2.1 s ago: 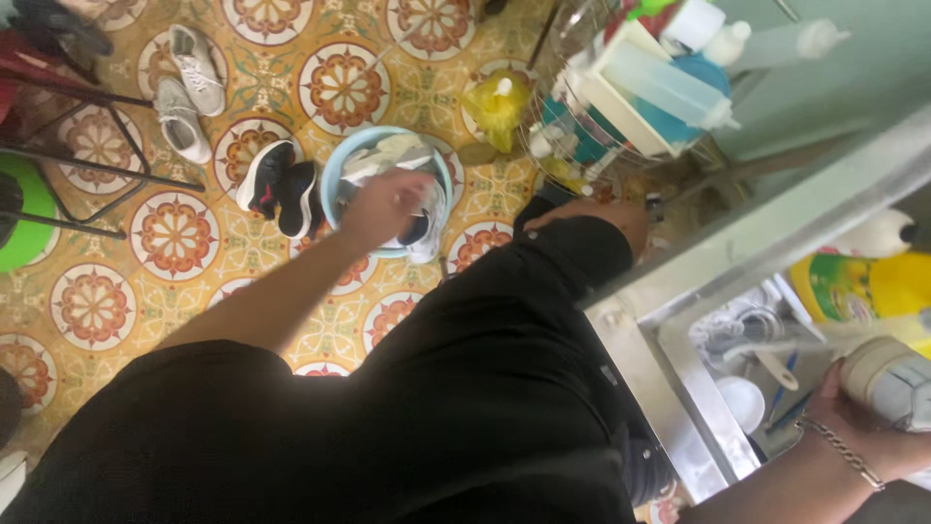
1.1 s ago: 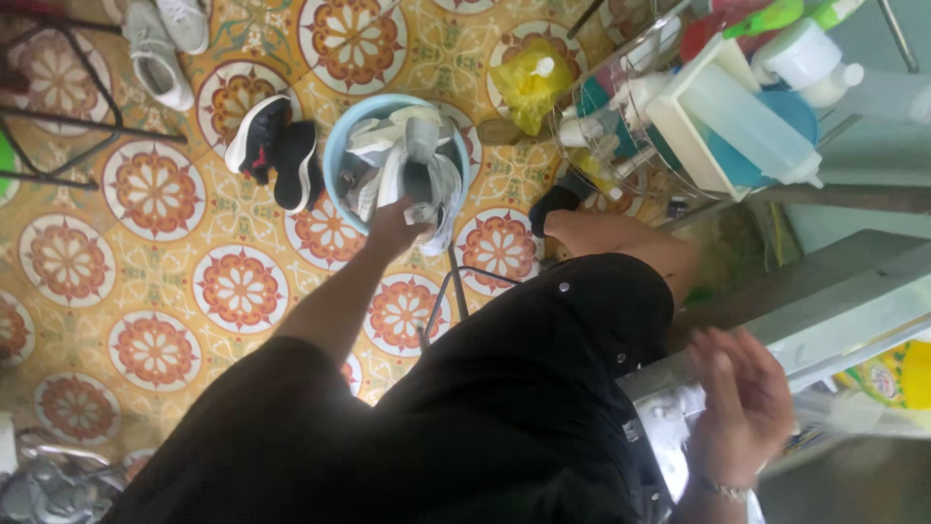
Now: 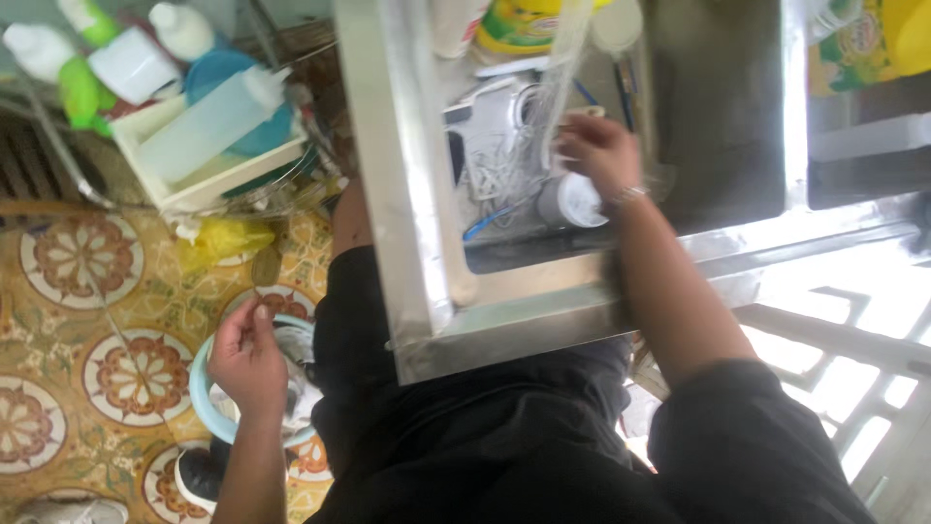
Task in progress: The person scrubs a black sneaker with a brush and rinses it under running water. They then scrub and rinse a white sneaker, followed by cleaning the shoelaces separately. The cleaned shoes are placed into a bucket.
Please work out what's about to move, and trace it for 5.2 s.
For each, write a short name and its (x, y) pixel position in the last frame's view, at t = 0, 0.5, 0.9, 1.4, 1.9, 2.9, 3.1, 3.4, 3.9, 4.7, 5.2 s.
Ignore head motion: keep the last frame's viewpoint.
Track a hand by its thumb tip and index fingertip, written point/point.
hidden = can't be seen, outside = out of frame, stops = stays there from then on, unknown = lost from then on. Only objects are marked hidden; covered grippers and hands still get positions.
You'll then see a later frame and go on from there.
white shoelace: (492, 172) (493, 162) (523, 130) (610, 84) (642, 67) (541, 77) (568, 60) (609, 71) (563, 75) (534, 118) (524, 105)
bunch of white shoelaces: (498, 178) (497, 168) (524, 139) (604, 86) (625, 85) (588, 132) stops
left hand: (265, 312)/(257, 299) (470, 253)/(469, 236) (532, 217)/(530, 184) (584, 140)/(583, 98) (621, 94)/(575, 48) (484, 34)/(515, 33) (449, 9)/(474, 30) (615, 97)/(606, 98) (556, 71)/(556, 76) (529, 72)/(541, 83) (517, 108)/(513, 82)
right hand: (572, 137)/(574, 119) (484, 188)/(474, 151) (516, 142)/(512, 124) (640, 69)/(613, 37) (648, 71)/(635, 47) (547, 149)/(551, 128) (639, 91)/(632, 91) (602, 104)/(585, 77) (577, 208)/(571, 193) (596, 70)/(578, 91) (481, 182)/(480, 175)

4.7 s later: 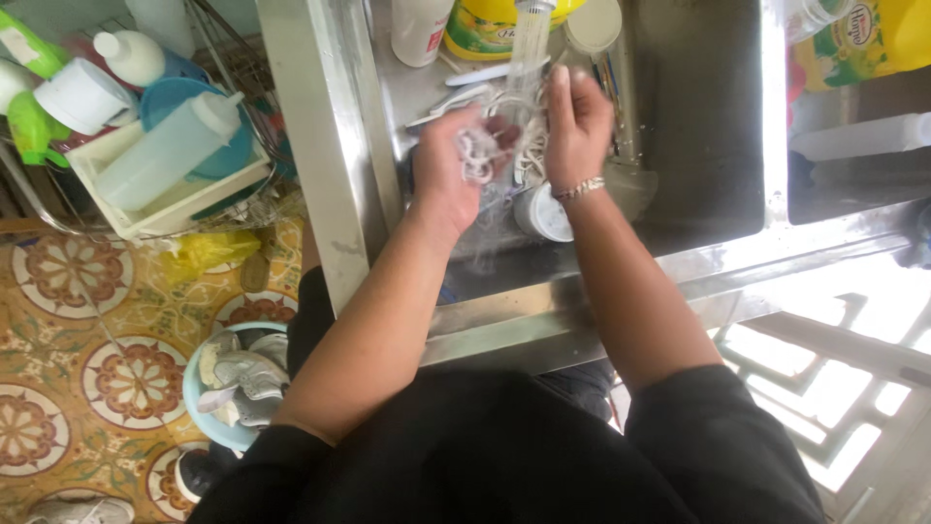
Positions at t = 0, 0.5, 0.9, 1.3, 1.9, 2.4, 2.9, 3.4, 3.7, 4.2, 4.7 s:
white shoelace: (477, 151) (467, 137) (488, 150) (599, 129) (572, 116) (627, 146) (597, 132) (523, 176) (527, 176) (512, 204) hidden
left hand: (470, 101)/(487, 108) (466, 136)/(459, 109) (490, 107)/(491, 118) (541, 122)/(534, 168) (556, 122)/(567, 107) (539, 110)/(558, 145) (519, 103)/(575, 109) (513, 122)/(562, 117) (528, 145)/(579, 130) (494, 126)/(544, 101) (474, 113)/(542, 96)
right hand: (550, 82)/(537, 103) (465, 190)/(464, 183) (511, 189)/(507, 182) (671, 105)/(712, 73) (544, 137)/(545, 74) (728, 84)/(652, 129) (712, 79)/(649, 84) (526, 157)/(541, 89) (499, 173)/(524, 89) (499, 172)/(522, 95) (470, 189)/(496, 104)

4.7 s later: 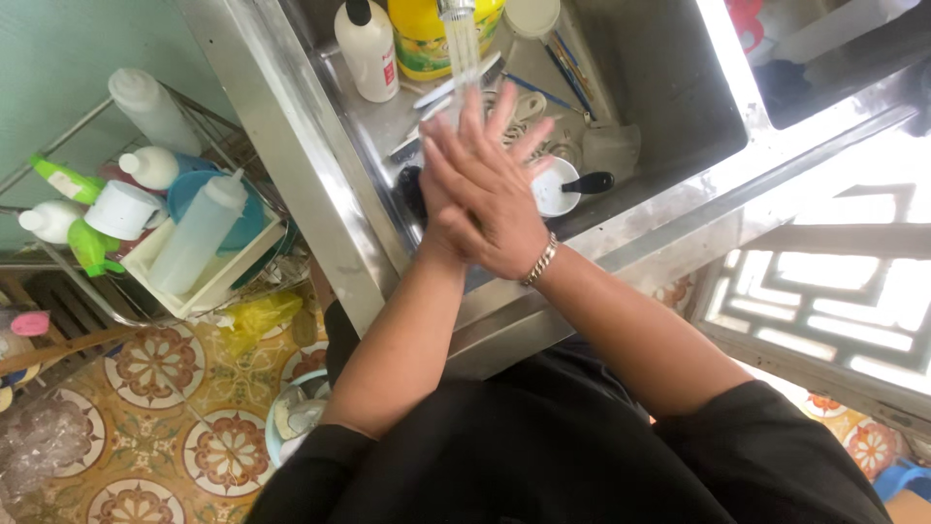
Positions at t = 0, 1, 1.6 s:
left hand: (426, 134)/(479, 98) (463, 139)/(506, 115) (448, 152)/(499, 122)
right hand: (446, 199)/(441, 120) (468, 162)/(461, 93) (435, 209)/(430, 138)

